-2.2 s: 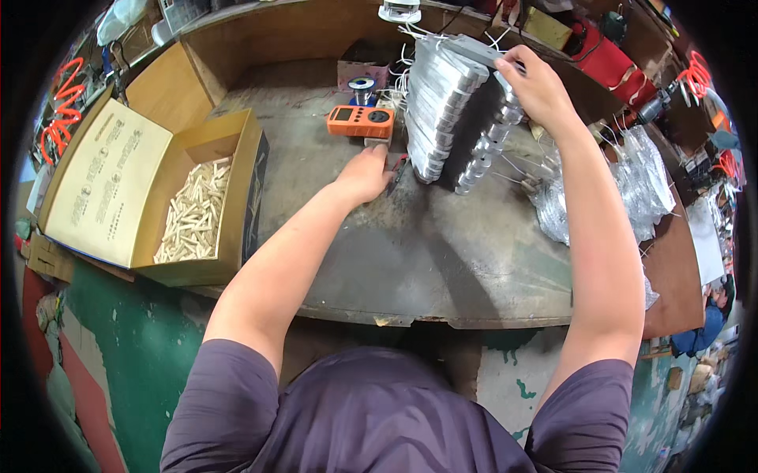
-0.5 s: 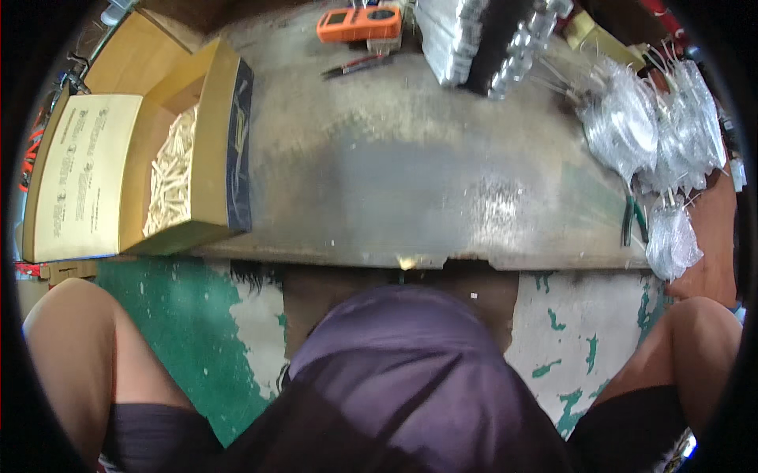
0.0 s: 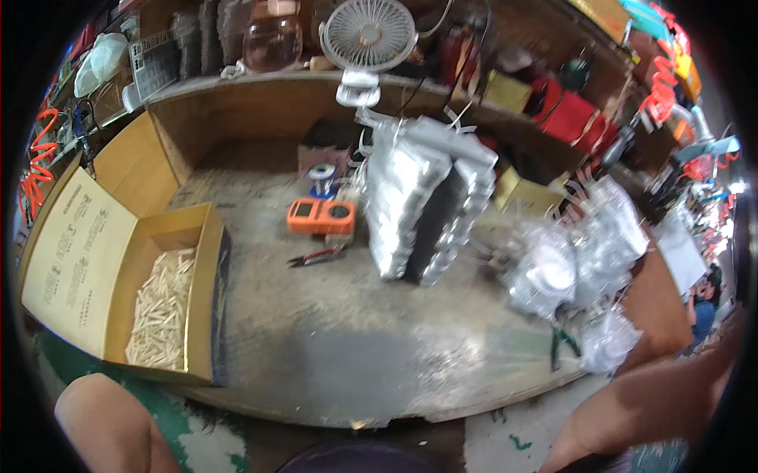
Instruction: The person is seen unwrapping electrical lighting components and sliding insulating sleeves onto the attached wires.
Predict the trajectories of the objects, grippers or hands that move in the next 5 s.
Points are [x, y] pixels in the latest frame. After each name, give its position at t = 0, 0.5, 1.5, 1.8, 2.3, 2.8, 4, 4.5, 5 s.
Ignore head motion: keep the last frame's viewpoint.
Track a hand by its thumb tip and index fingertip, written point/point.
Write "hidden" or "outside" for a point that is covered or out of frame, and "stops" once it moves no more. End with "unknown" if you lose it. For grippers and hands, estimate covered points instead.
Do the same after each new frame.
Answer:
metal heating plate with two white wires: [450, 141] [431, 131] [379, 340] [373, 358] [362, 391] [371, 401] [383, 384] stops
right hand: [639, 107]/[578, 61] [438, 156]/[450, 125] [381, 383]/[388, 330] [370, 403]/[376, 348] [394, 377]/[356, 386] [381, 388]/[379, 398] [307, 386]/[304, 382] stops

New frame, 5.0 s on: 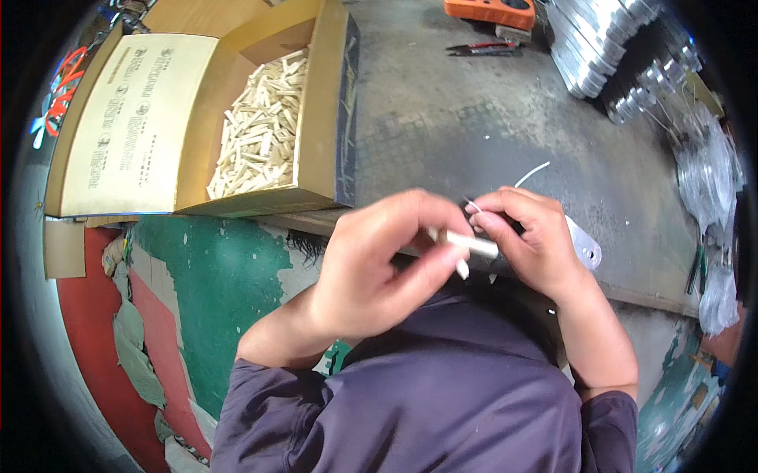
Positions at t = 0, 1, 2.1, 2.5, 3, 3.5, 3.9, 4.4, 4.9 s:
metal heating plate with two white wires: [574, 242] [546, 235] [560, 247] [563, 258] [554, 255] [553, 249] [516, 241] [557, 236] [528, 239]
cream insulating sleeve: [471, 245] [477, 216] [514, 248] [524, 273] [511, 270] [511, 265] [493, 253] stops
cream insulating sleeve: [461, 267] hidden [492, 261] [502, 241] [484, 233] [470, 238] [456, 204] [407, 180] [468, 201]
left hand: [448, 237]/[455, 218] [478, 222]/[482, 212] [502, 250]/[500, 239] [518, 244]/[525, 229] [506, 255]/[512, 234] [494, 236]/[506, 229] [477, 201]/[479, 192] [432, 178]/[421, 155] [470, 212]/[469, 183]
right hand: [481, 218]/[480, 211] [550, 259]/[563, 220] [548, 289]/[571, 238] [547, 306]/[568, 248] [546, 298]/[567, 244] [550, 288]/[562, 240] [512, 255]/[514, 216] [467, 215]/[462, 211] [522, 239]/[526, 207]

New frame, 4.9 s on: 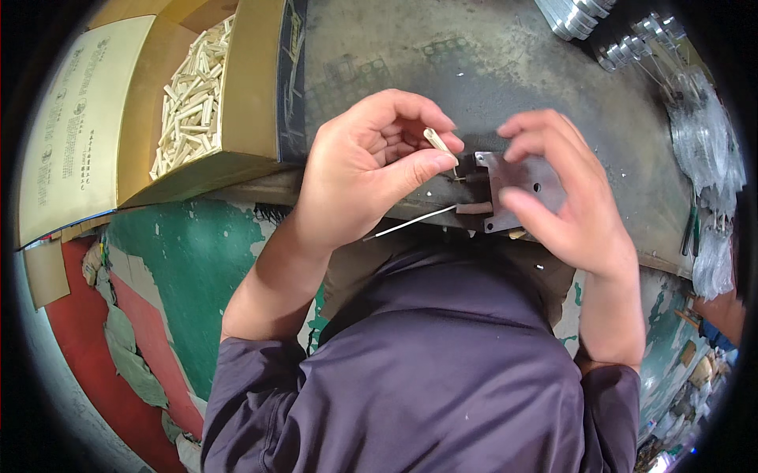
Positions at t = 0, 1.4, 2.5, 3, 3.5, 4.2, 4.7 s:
metal heating plate with two white wires: [519, 189] [576, 195] [670, 176] [676, 176] [679, 184] [697, 222] [697, 222]
cream insulating sleeve: [474, 208] [511, 193] [664, 148] [669, 148] [674, 158] [691, 169] [691, 169]
cream insulating sleeve: [439, 145] [536, 155] [673, 151] [678, 152] [682, 161] [698, 170] [698, 170]
gold and blue cardboard box with hinged lid: [199, 97] [199, 97] [199, 97] [199, 97] [199, 97] [187, 89] [199, 72]
left hand: [444, 159]/[440, 123] [417, 152]/[423, 142] [351, 328]/[389, 298] unknown
right hand: [510, 189]/[514, 150] [539, 241]/[577, 168] [652, 174]/[670, 175] [664, 175]/[672, 174] [667, 184]/[676, 182] [634, 167]/[640, 147] [327, 103]/[327, 76]

